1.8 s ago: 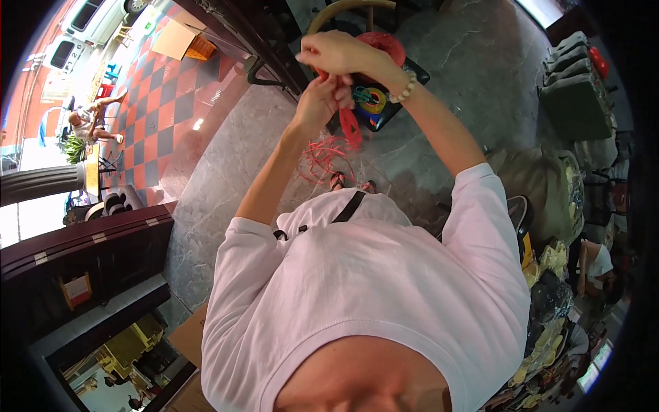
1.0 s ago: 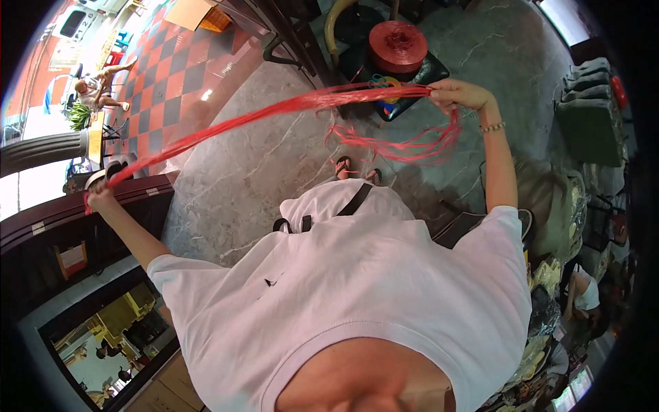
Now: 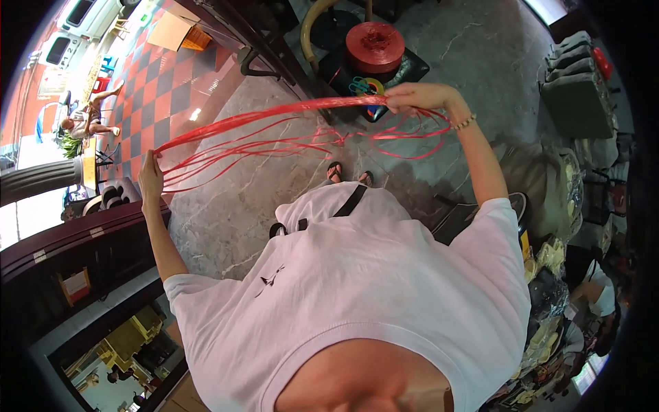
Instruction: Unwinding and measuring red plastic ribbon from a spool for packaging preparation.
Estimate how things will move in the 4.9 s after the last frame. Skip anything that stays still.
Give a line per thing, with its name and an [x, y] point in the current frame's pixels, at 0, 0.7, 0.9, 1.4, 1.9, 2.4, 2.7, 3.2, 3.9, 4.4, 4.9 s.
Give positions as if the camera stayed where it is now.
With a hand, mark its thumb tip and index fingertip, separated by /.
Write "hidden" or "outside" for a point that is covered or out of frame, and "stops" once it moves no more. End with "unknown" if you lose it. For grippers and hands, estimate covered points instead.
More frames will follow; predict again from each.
bundle of red plastic ribbon strands: [288, 108] [304, 96] [301, 93] [327, 105] [322, 93] [330, 104] [354, 96] [274, 76] [303, 116] [300, 81] [271, 90]
left hand: [155, 158]/[157, 151] [239, 111]/[245, 106] [229, 117]/[233, 109] [329, 90]/[336, 83] [316, 102]/[319, 92] [343, 60]/[355, 62] [364, 55]/[373, 55] [151, 48]/[157, 58] [200, 118]/[184, 115] [261, 96]/[268, 92] [240, 105]/[237, 74]
right hand: [389, 104]/[398, 112] [372, 101]/[381, 108] [369, 94]/[379, 102] [343, 82]/[354, 92] [344, 87]/[355, 94] [352, 20]/[359, 31] [347, 9]/[343, 18] [324, 81]/[339, 112] [346, 91]/[366, 99] [337, 80]/[353, 91] [311, 82]/[328, 88]

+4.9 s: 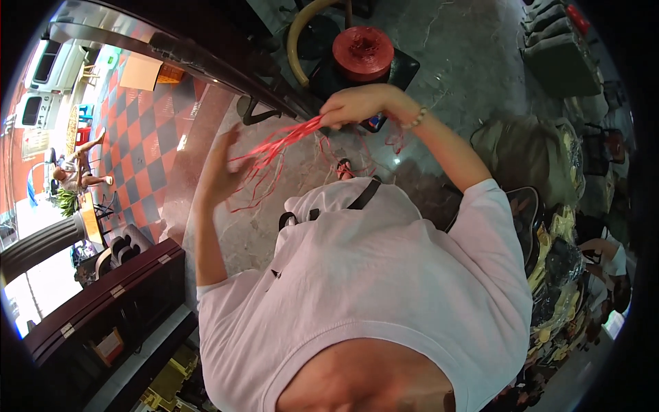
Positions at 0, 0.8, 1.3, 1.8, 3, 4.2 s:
bundle of red plastic ribbon strands: [283, 141] [301, 124] [323, 118] [340, 145] [315, 134] [301, 144]
left hand: [250, 161]/[238, 127] [242, 168]/[240, 149] [277, 144]/[280, 134] [325, 131]/[328, 125] [293, 107]/[303, 111] [248, 184]/[246, 174]
right hand: [326, 125]/[344, 127] [353, 115]/[366, 123] [379, 111]/[388, 117] [359, 115]/[371, 118] [298, 69]/[288, 85] [352, 128]/[363, 131]

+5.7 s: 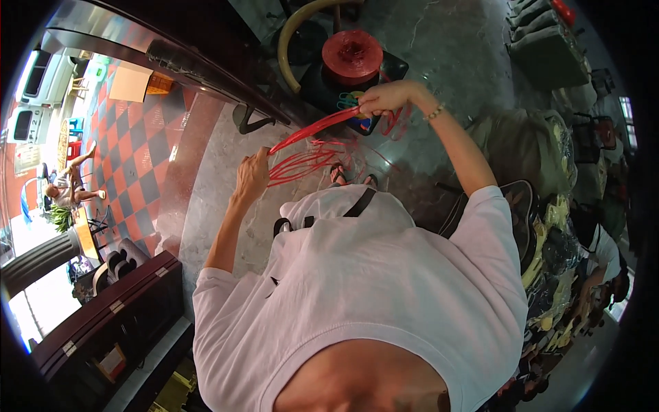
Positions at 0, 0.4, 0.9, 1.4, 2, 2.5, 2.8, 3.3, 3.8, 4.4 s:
bundle of red plastic ribbon strands: [309, 132] [323, 118] [341, 119] [352, 124] [341, 112] [284, 128] [307, 170] [285, 200] [376, 160] [375, 152]
left hand: [267, 158]/[270, 148] [302, 129]/[305, 122] [345, 126]/[342, 102] [353, 79]/[360, 79] [300, 59]/[308, 70] [144, 227]/[144, 230] [302, 170]/[298, 142] [255, 142]/[255, 118] [357, 122]/[361, 105] [370, 125]/[377, 99]
right hand: [361, 112]/[373, 115] [350, 116]/[359, 120] [357, 113]/[365, 111] [393, 25]/[388, 35] [348, 62]/[332, 85] [358, 103]/[369, 111] [318, 164]/[315, 164] [374, 106]/[379, 116] [379, 115]/[383, 122] [360, 110]/[367, 108]

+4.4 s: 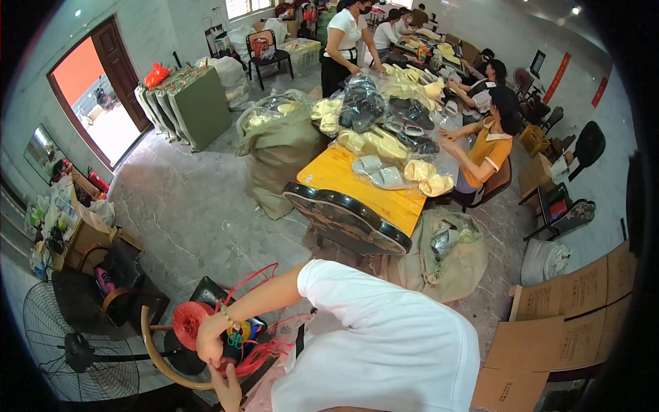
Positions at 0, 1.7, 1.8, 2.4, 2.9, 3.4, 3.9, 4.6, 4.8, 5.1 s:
bundle of red plastic ribbon strands: [255, 358] [222, 356] [227, 360] [222, 357] [259, 368] [264, 370] [233, 366] [203, 359] [199, 344] [242, 349]
left hand: [229, 368]/[212, 356] [236, 377]/[231, 371] [246, 379]/[247, 377] [230, 367]/[232, 366] [231, 367]/[232, 361] [226, 366]/[232, 363] [237, 369]/[234, 365] [223, 365]/[228, 362] [214, 346]/[215, 339] [216, 332]/[219, 327]
right hand: [223, 365]/[224, 356] [218, 339]/[226, 335] [218, 337]/[225, 333] [220, 345]/[227, 339] [225, 358]/[230, 351] [232, 370]/[235, 366] [231, 354]/[234, 347] [179, 335]/[184, 336] [168, 325]/[172, 330] [162, 307]/[163, 312]

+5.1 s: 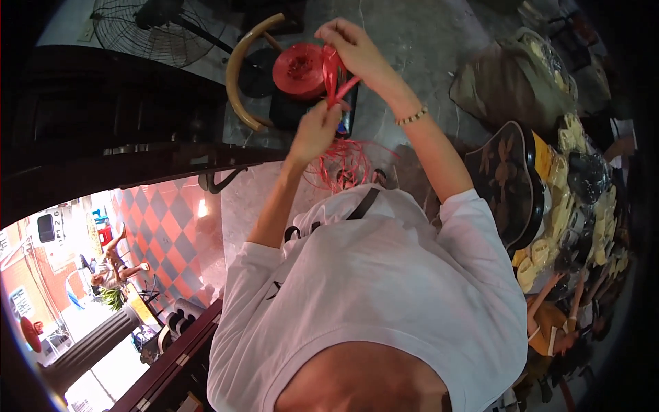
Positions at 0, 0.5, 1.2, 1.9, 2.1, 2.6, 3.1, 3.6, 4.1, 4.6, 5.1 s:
bundle of red plastic ribbon strands: [335, 149] [284, 137] [260, 178] [307, 184] [311, 184] [283, 180] [289, 163] [299, 185] [300, 176] [285, 162] [295, 141]
left hand: [336, 107]/[342, 108] [244, 99]/[267, 103] [130, 277]/[138, 284] [290, 180]/[280, 157] [268, 187]/[270, 171] [266, 207]/[250, 189] [254, 210]/[254, 202] [274, 183]/[273, 172] [285, 165]/[277, 154] [272, 191]/[267, 182] [293, 144]/[297, 138]
right hand: [324, 32]/[317, 37] [283, 123]/[276, 138] [329, 145]/[334, 149] [288, 172]/[295, 166] [302, 165]/[313, 162] [311, 145]/[323, 144] [329, 138]/[341, 139] [306, 156]/[318, 155] [298, 158]/[305, 155] [332, 124]/[341, 122] [319, 113]/[330, 105]

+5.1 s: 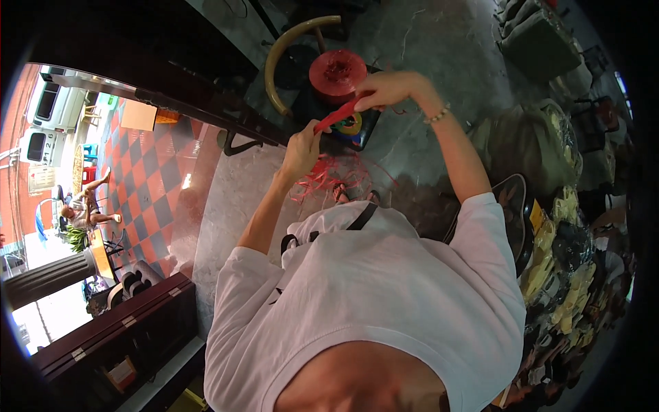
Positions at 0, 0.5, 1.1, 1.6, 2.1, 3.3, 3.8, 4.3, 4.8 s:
bundle of red plastic ribbon strands: [324, 129] [353, 126] [327, 135] [289, 146] [281, 163] [279, 167] [304, 150] [322, 171] [294, 156]
left hand: [320, 131]/[326, 128] [348, 89]/[359, 84] [338, 125]/[343, 143] [280, 119]/[292, 134] [161, 233]/[169, 240] [215, 214]/[215, 203] [246, 202]/[245, 214] [317, 167]/[309, 148] [271, 194]/[261, 180]
right hand: [357, 109]/[368, 107] [319, 61]/[319, 52] [366, 63]/[354, 55] [322, 102]/[309, 107] [358, 122]/[374, 131] [314, 150]/[324, 147] [357, 124]/[366, 126] [321, 157]/[329, 151] [344, 123]/[353, 124]

